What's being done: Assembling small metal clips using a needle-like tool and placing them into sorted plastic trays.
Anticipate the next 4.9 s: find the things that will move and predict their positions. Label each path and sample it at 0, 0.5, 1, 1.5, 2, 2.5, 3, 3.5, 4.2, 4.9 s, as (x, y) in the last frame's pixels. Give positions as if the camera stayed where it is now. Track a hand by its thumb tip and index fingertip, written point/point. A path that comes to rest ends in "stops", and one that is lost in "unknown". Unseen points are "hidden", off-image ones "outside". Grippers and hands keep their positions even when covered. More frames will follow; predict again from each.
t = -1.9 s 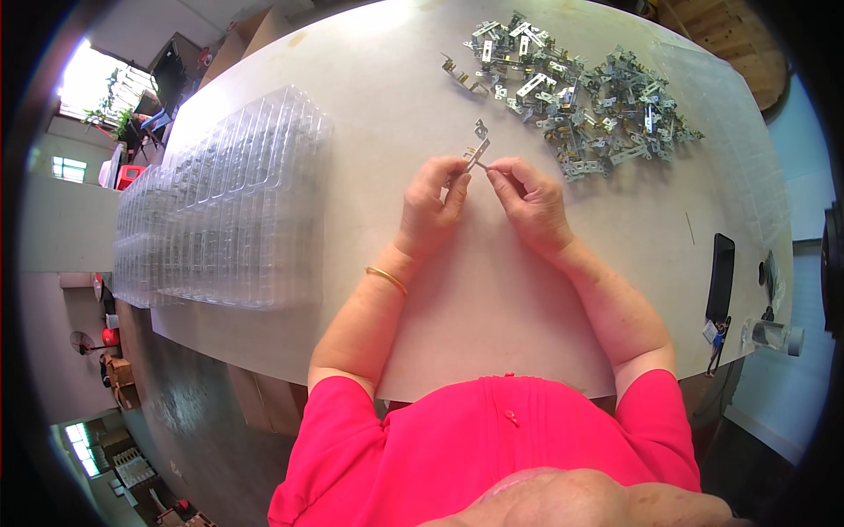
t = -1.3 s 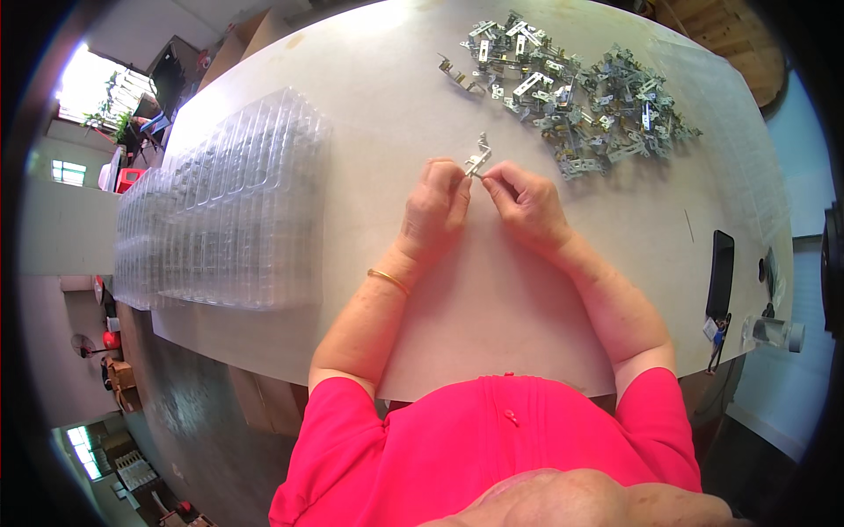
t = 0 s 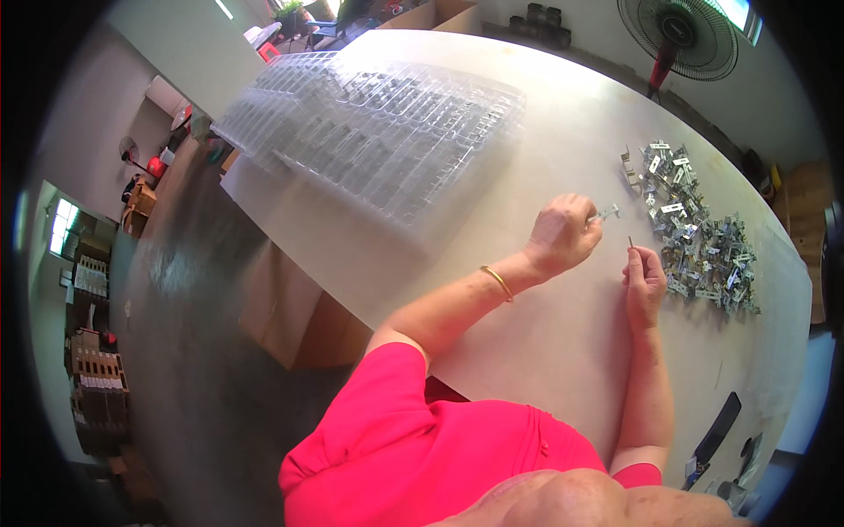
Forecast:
needle-like metal tool: (630, 242) (628, 244) (628, 248) (628, 247) (641, 236) (654, 233) stops
small metal clip: (608, 213) (414, 75) (414, 86) (416, 87) hidden hidden hidden hidden hidden hidden
left hand: (594, 220)/(587, 218) (404, 83)/(401, 85) (410, 90)/(402, 91) (419, 89)/(407, 89) (306, 191)/(300, 195) (351, 364)/(353, 372) (385, 455)/(403, 445) (397, 454)/(402, 454) (394, 412)/(393, 397) (418, 395)/(417, 380)
right hand: (631, 252)/(627, 251) (630, 252)/(626, 253) (630, 257)/(627, 257) (630, 257)/(626, 256) (643, 249)/(637, 245) (653, 244)/(650, 241) stops

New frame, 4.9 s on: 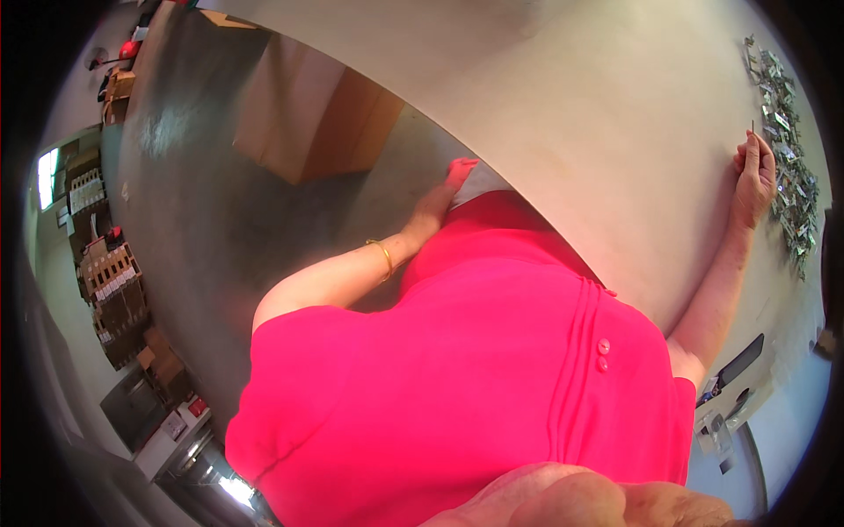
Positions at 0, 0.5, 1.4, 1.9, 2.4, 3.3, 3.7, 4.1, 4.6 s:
needle-like metal tool: (753, 126) (750, 121) (738, 118) (740, 118) (742, 120) (726, 104) (723, 97) (727, 101) (735, 109)
left hand: (458, 212)/(456, 193) (436, 213)/(433, 224) (477, 229)/(463, 229) (457, 215)/(455, 209) (445, 238)/(430, 234) (417, 225)/(410, 217) (393, 287)/(382, 278) (450, 284)/(441, 262) (444, 181)/(442, 192)
right hand: (750, 138)/(746, 130) (747, 134)/(743, 126) (740, 130)/(736, 124) (741, 135)/(737, 124) (742, 133)/(738, 123) (730, 114)/(726, 109) (726, 105)/(721, 101) (730, 112)/(724, 108) (736, 121)/(730, 111)

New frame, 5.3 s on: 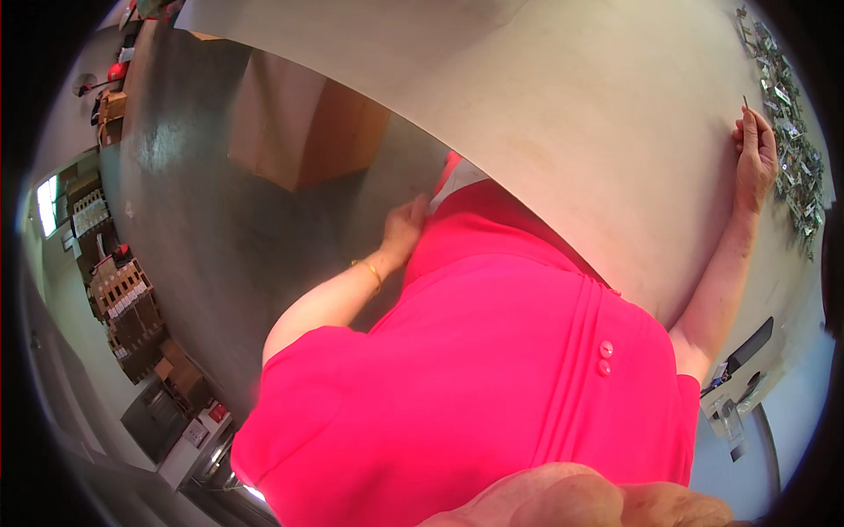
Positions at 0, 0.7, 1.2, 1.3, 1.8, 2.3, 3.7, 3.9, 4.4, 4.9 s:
needle-like metal tool: (746, 103) (742, 103) hidden hidden hidden (677, 129) (683, 121) (684, 123) (685, 133) (706, 119)
small metal clip: hidden hidden hidden hidden hidden (715, 64) (636, 9) (658, 23) (701, 58) (685, 30)
small bunch of metal clips: hidden hidden hidden hidden hidden (706, 78) (673, 52) (673, 52) (729, 118) (751, 119)
left hand: (424, 202)/(424, 216) (477, 222)/(436, 233) (739, 155)/(723, 145) (758, 168)/(752, 152) (750, 157)/(757, 157) (687, 61)/(703, 69) (627, 19)/outside (656, 36)/(659, 18) (690, 61)/(695, 50) (679, 33)/(686, 33)
right hand: (746, 115)/(741, 108) (743, 115)/(738, 107) (696, 132)/(699, 127) (692, 138)/(696, 130) (674, 128)/(670, 115) (681, 141)/(685, 143) (690, 136)/(693, 133) (691, 137)/(694, 134) (694, 146)/(698, 145) (716, 137)/(717, 128)

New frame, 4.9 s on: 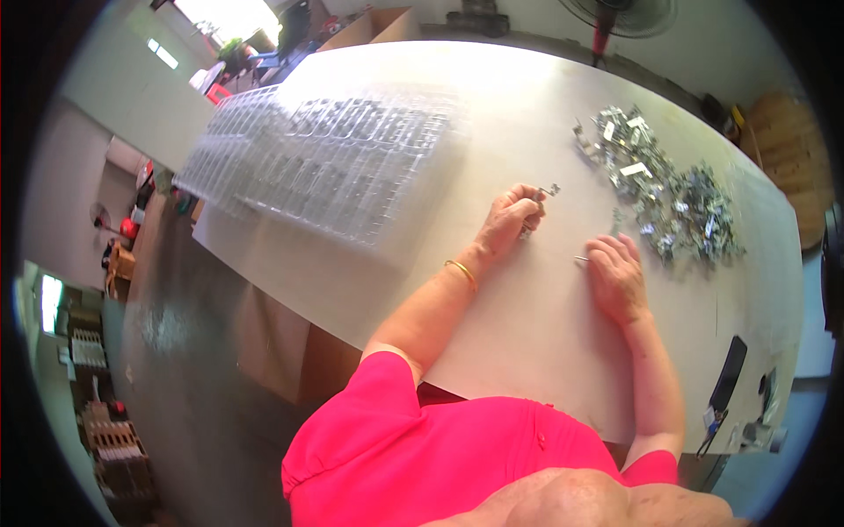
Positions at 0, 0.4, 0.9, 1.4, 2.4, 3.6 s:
needle-like metal tool: (580, 258) (582, 213) (559, 191) (550, 196) (565, 191) (544, 197)
small metal clip: (542, 198) (542, 194) (535, 190) (537, 196) (551, 214) (546, 208)
small bunch of metal clips: (617, 224) (625, 240) (634, 260) stops
left hand: (538, 205)/(545, 199) (537, 190)/(542, 191) (529, 186)/(532, 186) (532, 194)/(534, 192) (545, 213)/(544, 208) (539, 206)/(538, 198)
right hand: (594, 265)/(591, 258) (591, 219)/(590, 215) (562, 202)/(560, 201) (555, 207)/(555, 205) (564, 200)/(566, 196) (554, 209)/(550, 202)

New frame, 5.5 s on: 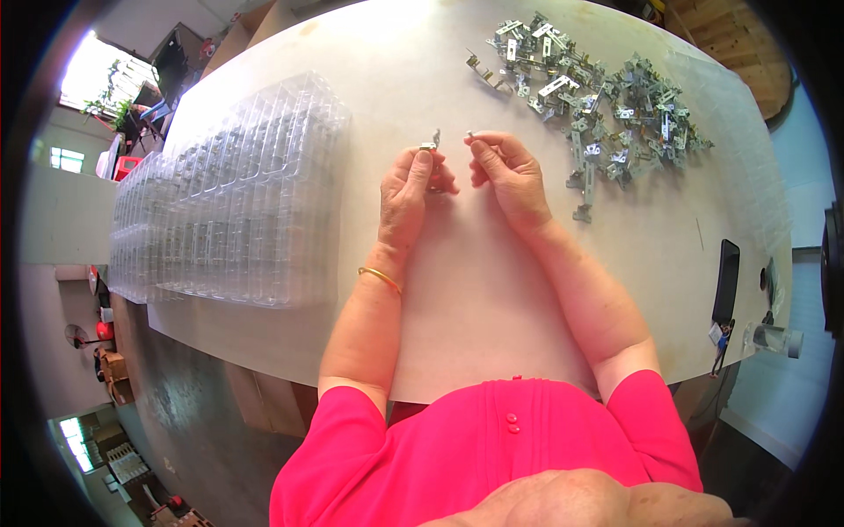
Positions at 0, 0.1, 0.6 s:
needle-like metal tool: (471, 136) (457, 145) (454, 151)
right hand: (479, 145)/(472, 141) (467, 155)/(461, 151) (463, 160)/(460, 157)

